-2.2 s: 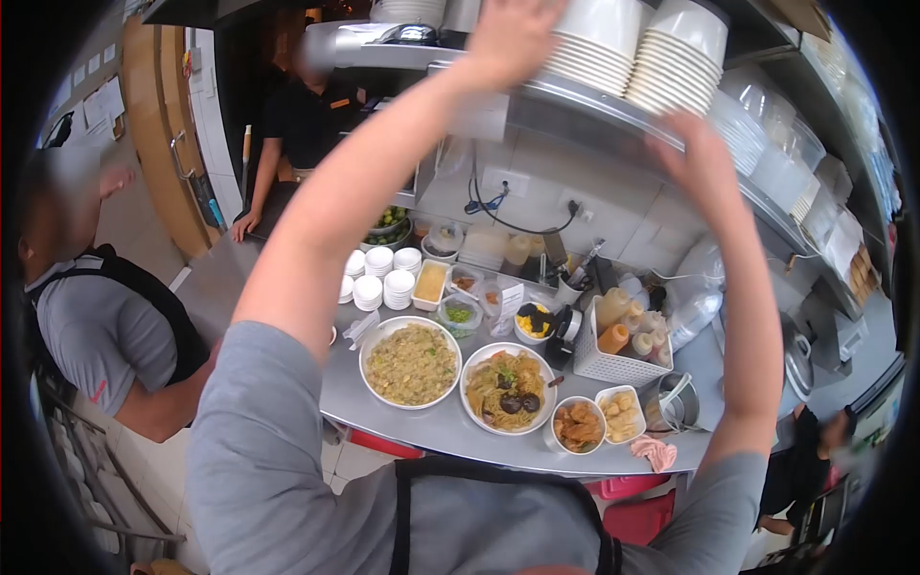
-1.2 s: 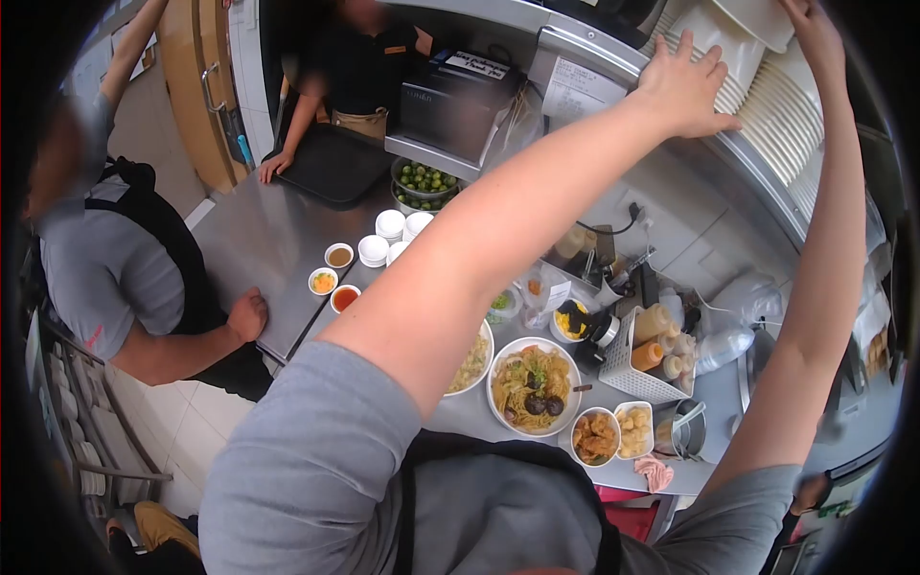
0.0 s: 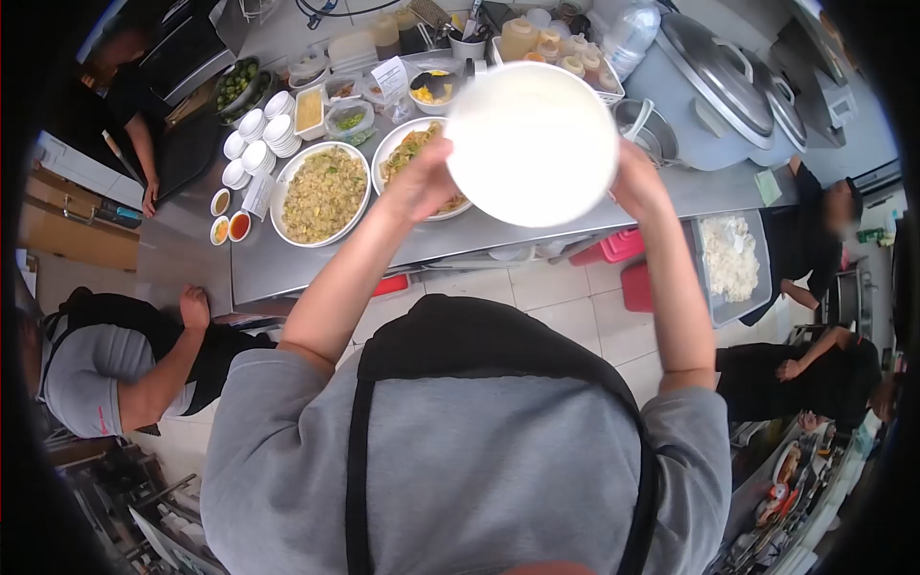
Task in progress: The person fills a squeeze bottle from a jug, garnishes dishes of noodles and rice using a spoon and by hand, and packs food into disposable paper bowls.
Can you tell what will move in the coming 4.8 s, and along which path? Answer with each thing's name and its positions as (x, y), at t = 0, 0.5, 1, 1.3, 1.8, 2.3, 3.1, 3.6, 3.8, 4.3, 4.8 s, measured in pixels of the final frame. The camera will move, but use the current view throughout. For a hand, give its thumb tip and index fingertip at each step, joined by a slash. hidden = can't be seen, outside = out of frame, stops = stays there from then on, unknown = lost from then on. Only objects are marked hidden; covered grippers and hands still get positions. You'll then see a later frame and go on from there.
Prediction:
white paper bowl: (530, 144) (364, 150) (356, 155) (351, 156) (374, 173) (402, 190) (382, 182) (373, 184) (371, 181) (370, 178) (365, 174)
white paper bowl: (522, 180) (525, 181) (537, 199) (538, 204) (528, 171) (518, 181) (536, 210) (534, 199) (534, 200) (535, 195) (542, 198)
left hand: (445, 137)/(478, 109) (329, 184)/(347, 167) (317, 192)/(334, 177) (313, 190)/(315, 174) (361, 198)/(324, 173) (400, 213)/(351, 180) (373, 208)/(331, 180) (363, 207)/(326, 182) (359, 204)/(327, 179) (357, 202)/(321, 177) (351, 199)/(315, 174)
right hand: (607, 129)/(589, 133) (551, 195)/(551, 194) (571, 209)/(566, 207) (573, 215)/(568, 212) (574, 186)/(547, 176) (571, 194)/(541, 182) (572, 219)/(563, 215) (573, 210)/(553, 210) (561, 215)/(553, 217) (563, 216)/(550, 212) (565, 219)/(556, 209)

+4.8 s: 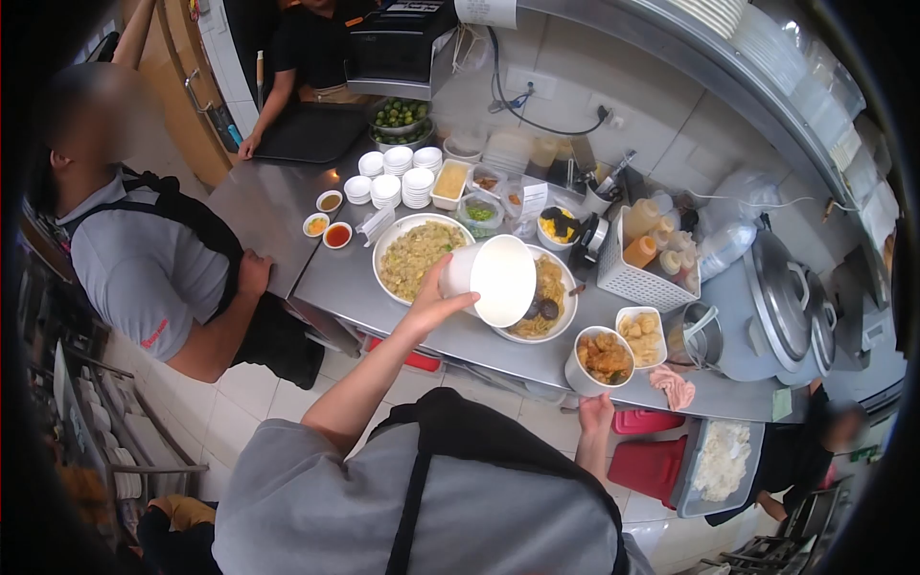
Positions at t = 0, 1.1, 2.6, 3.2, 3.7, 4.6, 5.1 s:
white paper bowl: (492, 279) (592, 279) (632, 323) (629, 318) (627, 320) (622, 335) (620, 344)
white paper bowl: (601, 361) (610, 332) (679, 320) (689, 317) (687, 306) (673, 326) (673, 334)
left hand: (472, 293)/(448, 251) (577, 321)/(585, 254) (624, 319)/(601, 299) (607, 314)/(606, 306) (605, 312)/(605, 308) (605, 322)/(601, 314) (601, 330)/(596, 316)
right hand: (609, 385)/(605, 373) (636, 352)/(628, 339) (700, 289)/(702, 298) (719, 289)/(718, 294) (713, 281)/(716, 287) (698, 307)/(705, 311) (694, 323)/(701, 325)

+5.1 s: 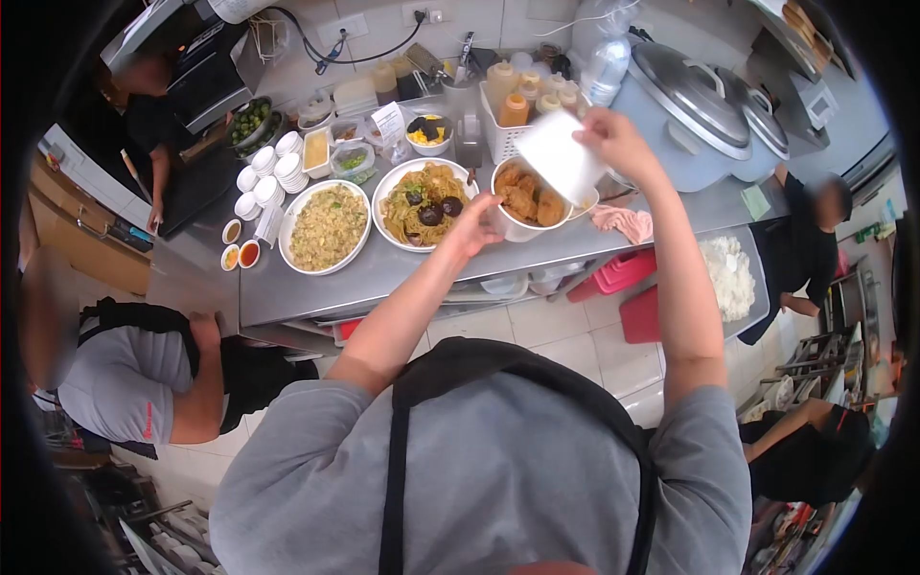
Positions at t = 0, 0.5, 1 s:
white paper bowl: (529, 200) (533, 200) (514, 221)
white paper bowl: (559, 157) (560, 167) (585, 152)
left hand: (496, 194)/(494, 187) (499, 194)/(499, 189) (486, 222)/(484, 220)
right hand: (574, 136)/(585, 134) (574, 144)/(585, 140) (634, 155)/(622, 149)

